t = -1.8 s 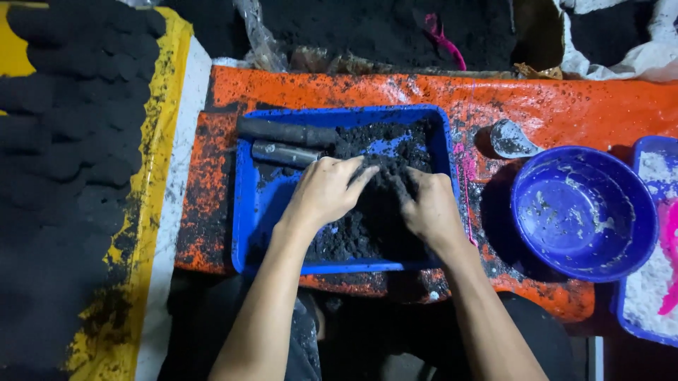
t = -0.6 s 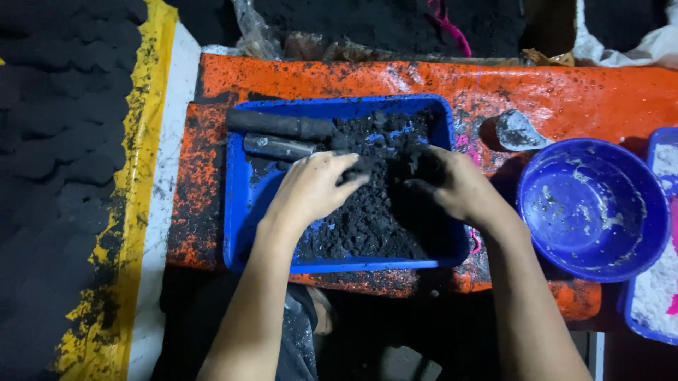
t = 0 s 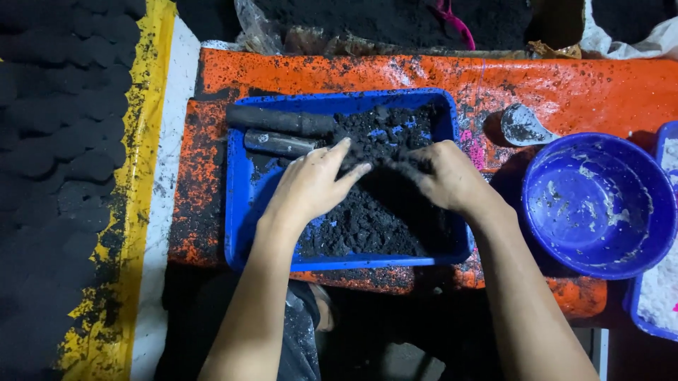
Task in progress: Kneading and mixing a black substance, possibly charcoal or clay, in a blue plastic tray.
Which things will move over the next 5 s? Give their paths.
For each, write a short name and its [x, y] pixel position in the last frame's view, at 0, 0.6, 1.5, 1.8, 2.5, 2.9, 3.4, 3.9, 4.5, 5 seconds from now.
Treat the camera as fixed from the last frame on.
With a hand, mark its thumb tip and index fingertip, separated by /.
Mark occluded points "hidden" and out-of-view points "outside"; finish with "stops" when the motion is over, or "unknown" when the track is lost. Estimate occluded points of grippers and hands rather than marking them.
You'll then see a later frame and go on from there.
left hand: [364, 169]/[348, 144] [353, 161]/[340, 134] [342, 148]/[322, 125] [378, 176]/[348, 135] [358, 138]/[346, 136] [371, 145]/[373, 159] [357, 129]/[364, 136] [378, 159]/[375, 161] [377, 179]/[358, 154] [377, 178]/[374, 164]
right hand: [400, 177]/[402, 182] [364, 209]/[372, 145] [350, 153]/[356, 153] [374, 161]/[370, 150] [392, 160]/[391, 134] [371, 199]/[371, 205] [391, 146]/[387, 134] [396, 161]/[398, 138] [410, 167]/[400, 138] [404, 154]/[403, 159]

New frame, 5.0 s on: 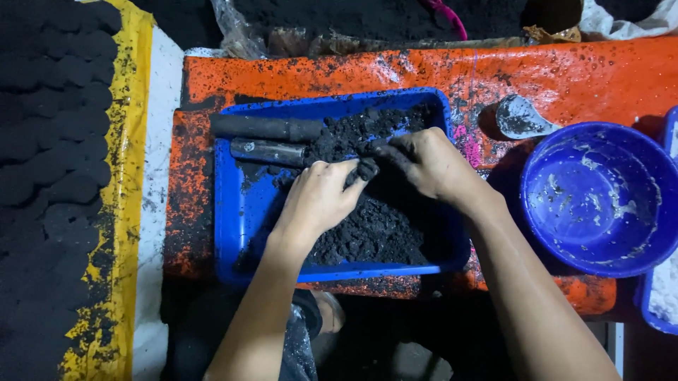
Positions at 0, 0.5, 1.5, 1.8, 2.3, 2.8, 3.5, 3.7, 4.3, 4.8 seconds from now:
crumbly black charcoal mixture: [371, 193] [365, 195] [362, 195] [362, 196] [360, 198] [358, 201] [353, 202] [355, 203] stops
left hand: [362, 184]/[359, 169] [343, 174]/[334, 158] [353, 181]/[339, 157] [351, 162]/[344, 144] [341, 155]/[335, 135] [341, 153]/[328, 135] [334, 143]/[320, 125] [336, 138]/[325, 124] [320, 142]/[313, 126] [315, 143]/[313, 117]
right hand: [390, 158]/[390, 162] [405, 165]/[392, 139] [395, 170]/[388, 135] [401, 166]/[387, 132] [362, 182]/[375, 123] [388, 186]/[372, 154] [352, 202]/[348, 152] [397, 238]/[362, 182] [396, 252]/[363, 190] [388, 241]/[364, 188]

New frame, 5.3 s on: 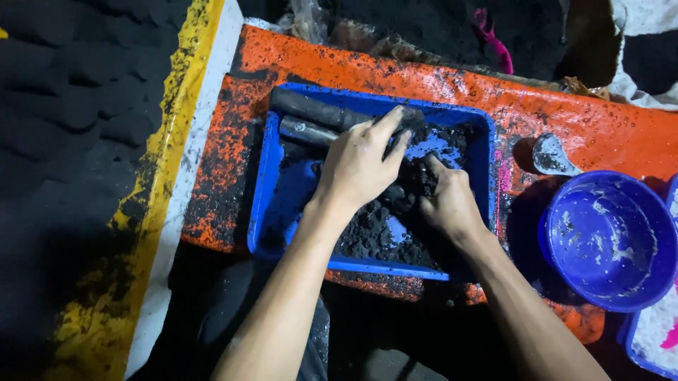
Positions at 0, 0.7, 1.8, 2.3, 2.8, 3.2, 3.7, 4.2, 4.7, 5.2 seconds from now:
crumbly black charcoal mixture: [394, 203] [414, 197] [408, 191] [408, 193] [419, 194] [410, 194] [403, 195] [400, 194] [401, 194] [406, 189]
left hand: [405, 133]/[405, 108] [443, 161]/[429, 138] [429, 215]/[416, 167] [407, 212]/[417, 178] [429, 181]/[412, 162] [409, 164]/[397, 139] [397, 160]/[384, 124] [397, 158]/[386, 126] [396, 158]/[385, 128] [362, 104]/[337, 81]
right hand: [423, 201]/[423, 170] [432, 190]/[438, 173] [455, 159]/[446, 167] [457, 165]/[465, 154] [445, 175]/[453, 155] [419, 192]/[421, 171] [409, 232]/[387, 190] [408, 229]/[402, 182] [404, 197]/[399, 181] [363, 239]/[345, 206]

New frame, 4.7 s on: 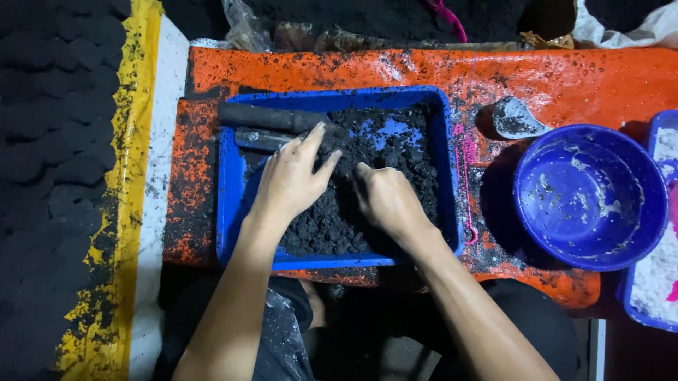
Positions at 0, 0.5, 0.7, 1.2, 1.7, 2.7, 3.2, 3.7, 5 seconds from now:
crumbly black charcoal mixture: [360, 188] [361, 182] [360, 186] [358, 187] [348, 184] [339, 189] [345, 190] stops
left hand: [336, 156]/[324, 127] [283, 111]/[258, 93] [279, 110]/[240, 93] [283, 124]/[274, 111] [308, 128]/[270, 89] [328, 126]/[297, 99] [335, 137]/[313, 111] [314, 132]/[300, 114] [311, 135]/[301, 113]
right hand: [362, 191]/[357, 175] [325, 239]/[304, 210] [274, 245]/[272, 247] [286, 207]/[303, 208] [330, 230]/[366, 131] [344, 187]/[346, 153] [353, 145]/[355, 141] [340, 151]/[347, 145] [373, 136]/[373, 155]

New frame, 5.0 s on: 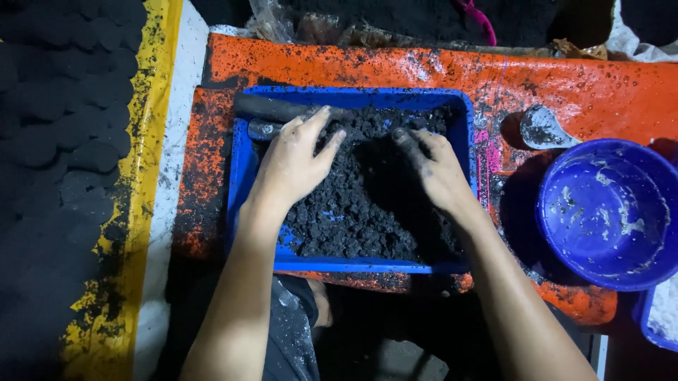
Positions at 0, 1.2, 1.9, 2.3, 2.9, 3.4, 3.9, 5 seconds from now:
crumbly black charcoal mixture: [369, 188] [376, 201] [374, 213] [378, 206] [381, 202] [362, 202] [361, 199] [364, 194]
left hand: [340, 133]/[330, 110] [330, 203]/[318, 188] [368, 245]/[354, 219] [379, 213]/[374, 192] [363, 192]/[350, 180] [326, 202]/[315, 200] [344, 195]/[317, 177] [354, 194]/[317, 142]
right hand: [402, 139]/[399, 158] [436, 211]/[434, 198] [415, 212]/[418, 189] [420, 222]/[418, 195] [368, 232]/[360, 224] [403, 207]/[404, 179] [369, 198]/[390, 159] [370, 176]/[393, 141]

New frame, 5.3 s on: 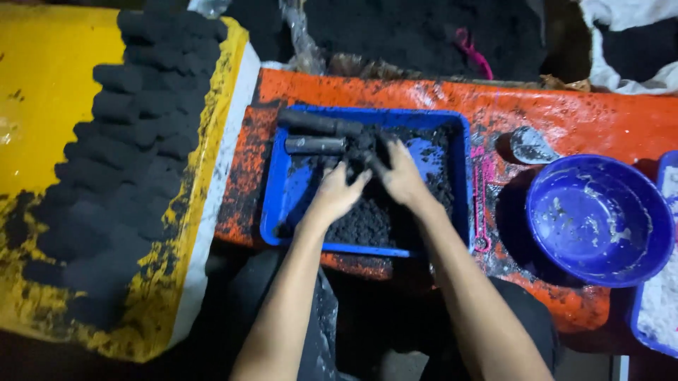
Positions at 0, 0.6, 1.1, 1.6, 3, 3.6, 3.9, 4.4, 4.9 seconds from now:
crumbly black charcoal mixture: [373, 193] [366, 202] [373, 195] [362, 187] [371, 185] [378, 185] [387, 189] [378, 189] [380, 191]
left hand: [376, 171]/[350, 162] [337, 191]/[328, 171] [356, 216]/[342, 177] [341, 168]/[336, 149] [359, 133]/[341, 124] [390, 165]/[374, 143] [382, 164]/[366, 147] [379, 178]/[368, 155] [365, 150]/[360, 134]
right hand: [364, 152]/[376, 135] [365, 176]/[369, 178] [364, 170]/[364, 155] [370, 139]/[380, 120] [372, 173]/[381, 148] [405, 139]/[382, 146] [399, 146]/[399, 138] [387, 220]/[408, 154] [371, 211]/[370, 174]

